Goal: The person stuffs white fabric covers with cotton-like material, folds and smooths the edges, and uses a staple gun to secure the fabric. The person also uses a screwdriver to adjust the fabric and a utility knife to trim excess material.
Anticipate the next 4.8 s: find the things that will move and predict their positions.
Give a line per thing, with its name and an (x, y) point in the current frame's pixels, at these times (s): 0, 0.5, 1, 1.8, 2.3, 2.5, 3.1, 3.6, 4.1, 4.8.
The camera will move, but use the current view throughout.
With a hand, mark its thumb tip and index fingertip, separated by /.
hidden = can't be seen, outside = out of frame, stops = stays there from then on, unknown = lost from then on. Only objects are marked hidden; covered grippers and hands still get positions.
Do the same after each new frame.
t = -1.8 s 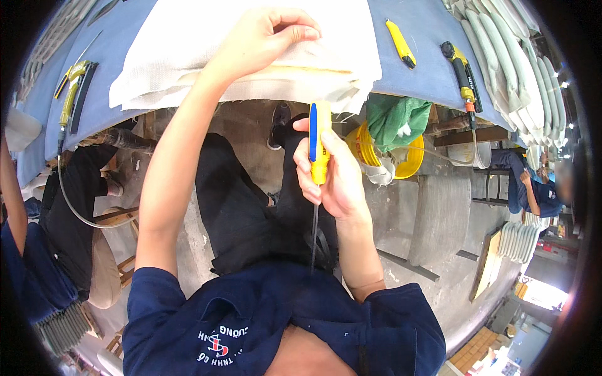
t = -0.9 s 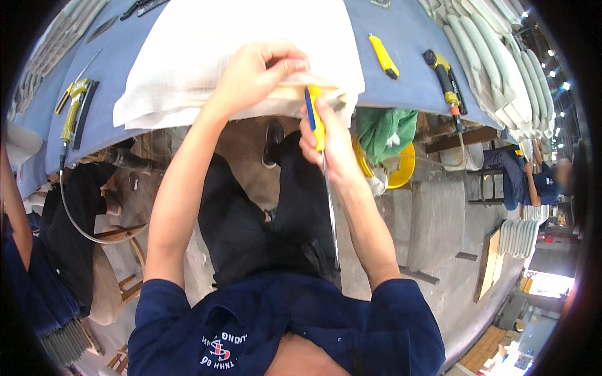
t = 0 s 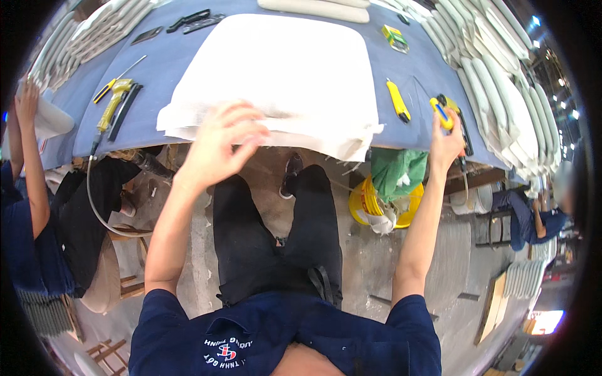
yellow and blue long screwdriver: (435, 105) (426, 113) stops
seat cushion with white fabric cover: (276, 83) (287, 79) (296, 81) (327, 85) (328, 83) (324, 83) (325, 84) (330, 82) (323, 72) (327, 77)
left hand: (254, 141)/(258, 130) (191, 126)/(189, 86) (183, 118)/(181, 88) (346, 104)/(360, 97) (366, 115)/(371, 113) (362, 135)/(371, 126) (368, 96)/(373, 89) (365, 127)/(368, 116) (361, 146)/(367, 125) (348, 140)/(378, 118)
right hand: (440, 114)/(448, 110) (342, 140)/(336, 155) (354, 140)/(330, 154) (352, 150)/(348, 173) (343, 160)/(333, 164) (341, 163)/(330, 165) (341, 155)/(336, 168) (339, 161)/(328, 155) (345, 165)/(334, 161) (429, 143)/(437, 138)

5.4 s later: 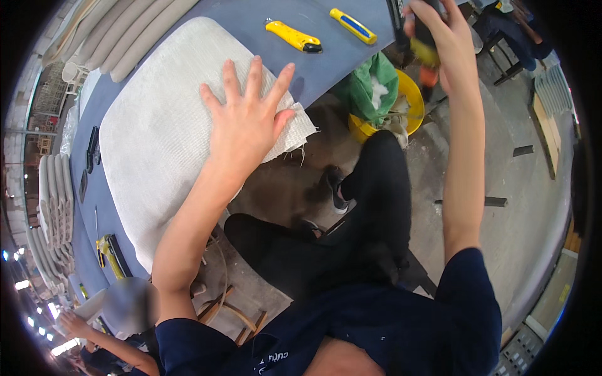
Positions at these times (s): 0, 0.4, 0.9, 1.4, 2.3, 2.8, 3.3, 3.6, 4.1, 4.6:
yellow and blue long screwdriver: (339, 15) (339, 15) (339, 15) (339, 15) (339, 15) (339, 15) (339, 15) (353, 14) (274, 274) (216, 267)
yellow and black pneumatic staple gun: (420, 28) (333, 161) (321, 167) (319, 158) (314, 165) (364, 118) outside stops
seat cushion with white fabric cover: (188, 132) (195, 121) (199, 121) (192, 124) (194, 126) (192, 129) (192, 134) (192, 134) (197, 156) (192, 157)
left hand: (286, 112)/(293, 68) (279, 114)/(300, 69) (267, 121)/(300, 71) (264, 114)/(298, 70) (276, 117)/(290, 84) (289, 107)/(288, 75) (236, 121)/(213, 94) (153, 144)/(137, 136) (208, 181)/(163, 154) (210, 175)/(166, 154)
right hand: (410, 5)/outside (311, 175)/(318, 153) (305, 178)/(313, 152) (305, 167)/(312, 149) (305, 173)/(311, 142) (341, 133)/(348, 112) (355, 15)/outside (389, 21)/(387, 8) outside/(438, 325) (345, 357)/(312, 292)

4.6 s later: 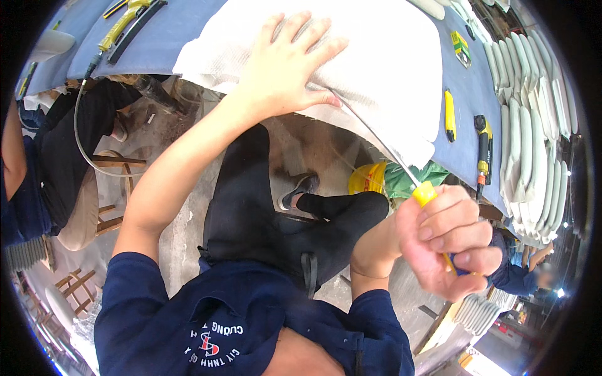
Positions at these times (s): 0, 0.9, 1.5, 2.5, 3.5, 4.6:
yellow and blue long screwdriver: (424, 194) (450, 152) (418, 160) (448, 35) (538, 182) (469, 152)
seat cushion with white fabric cover: (325, 61) (324, 55) (322, 66) (327, 39) (349, 45) (345, 56)
left hand: (336, 93)/(347, 41) (337, 96)/(345, 47) (337, 101)/(346, 54) (328, 95)/(338, 51) (317, 88)/(335, 56) (204, 60)/(201, 45)
right hand: (481, 297)/(457, 261) (546, 211)/(511, 202) (528, 216)/(476, 192) unknown

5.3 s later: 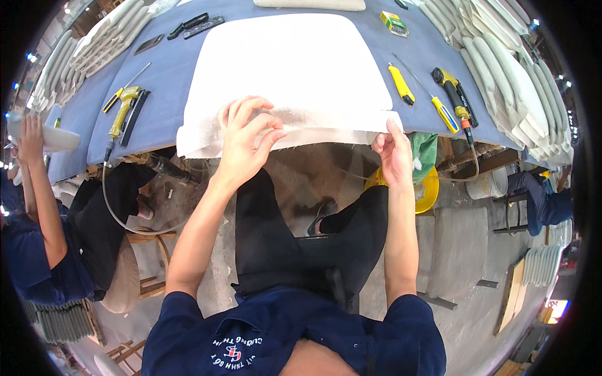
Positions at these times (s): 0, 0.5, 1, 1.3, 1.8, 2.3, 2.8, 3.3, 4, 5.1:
yellow and black pneumatic staple gun: (453, 93) (453, 93) (453, 93) (453, 93) (453, 93) (453, 93) (453, 93) (453, 93) (453, 93) (372, 160)
seat cushion with white fabric cover: (285, 83) (291, 81) (292, 78) (304, 76) (319, 71) (325, 72) (310, 75) (333, 74) (325, 75) (322, 75)
left hand: (282, 138)/(277, 130) (288, 132)/(284, 118) (279, 129)/(281, 125) (299, 110)/(306, 92) (343, 85)/(350, 68) (375, 106)/(383, 89) (368, 90)/(378, 77) (371, 97)/(379, 86) (361, 116)/(384, 95) (356, 118)/(393, 98)
right hand: (392, 121)/(381, 126) (381, 123)/(366, 126) (365, 127)/(339, 127) (378, 112)/(355, 120) (366, 134)/(357, 153) (356, 143)/(348, 153) (360, 138)/(354, 149) (356, 140)/(350, 149) (438, 104)/(447, 100) (359, 158)/(369, 150)

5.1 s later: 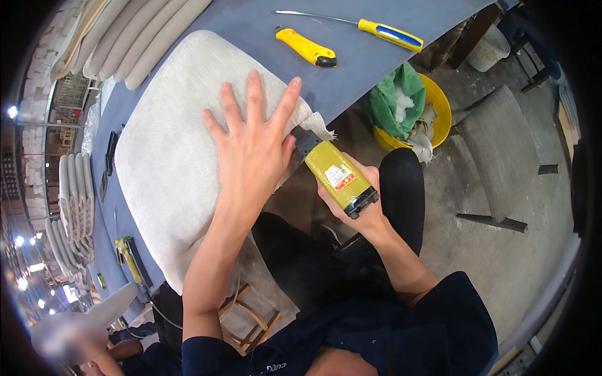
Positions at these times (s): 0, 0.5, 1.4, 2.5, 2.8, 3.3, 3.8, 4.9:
yellow and black pneumatic staple gun: (336, 173) (333, 168) (348, 150) (364, 200) (376, 204) (357, 172) (344, 190) (343, 186)
seat cushion with white fabric cover: (202, 146) (200, 150) (202, 156) (205, 163) (216, 172) (209, 163) (225, 158) (222, 165)
left hand: (285, 136)/(300, 83) (280, 133)/(297, 78) (257, 106)/(255, 72) (244, 182)/(259, 161) (277, 189)/(294, 178) (276, 117)/(278, 81) (286, 155)/(310, 116) (278, 160)/(289, 123)
right hand: (319, 185)/(324, 165) (321, 181)/(323, 162) (326, 165)/(327, 154) (342, 209)/(346, 198) (348, 208)/(352, 193) (335, 182)/(339, 166) (323, 199)/(330, 180) (321, 199)/(327, 175)

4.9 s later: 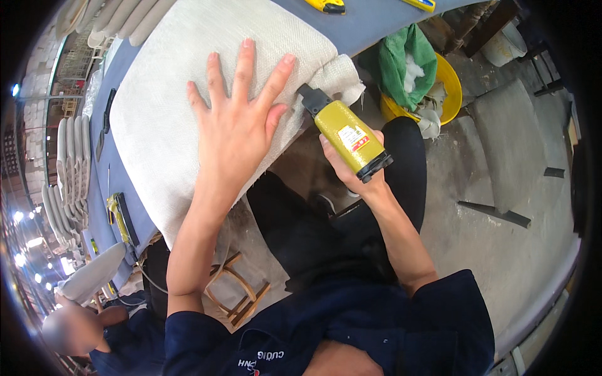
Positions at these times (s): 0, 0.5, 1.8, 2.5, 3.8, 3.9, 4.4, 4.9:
yellow and black pneumatic staple gun: (346, 134) (317, 157) (310, 167) (319, 144) (288, 178) (288, 169) (311, 155) (289, 191)
seat cushion with white fabric cover: (216, 102) (221, 97) (224, 105) (213, 100) (214, 103) (212, 102) (212, 114) (207, 131)
left hand: (277, 101)/(292, 61) (267, 115)/(303, 66) (253, 121)/(288, 80) (218, 80)/(217, 46) (240, 137)/(257, 87) (240, 136)/(258, 86) (210, 101)/(207, 66) (232, 149)/(250, 112)
right hand: (321, 149)/(329, 123) (303, 167)/(309, 148) (296, 174)/(298, 156) (298, 160)/(310, 134) (275, 188)/(280, 168) (279, 182)/(282, 162) (291, 170)/(299, 148) (270, 197)/(273, 179)

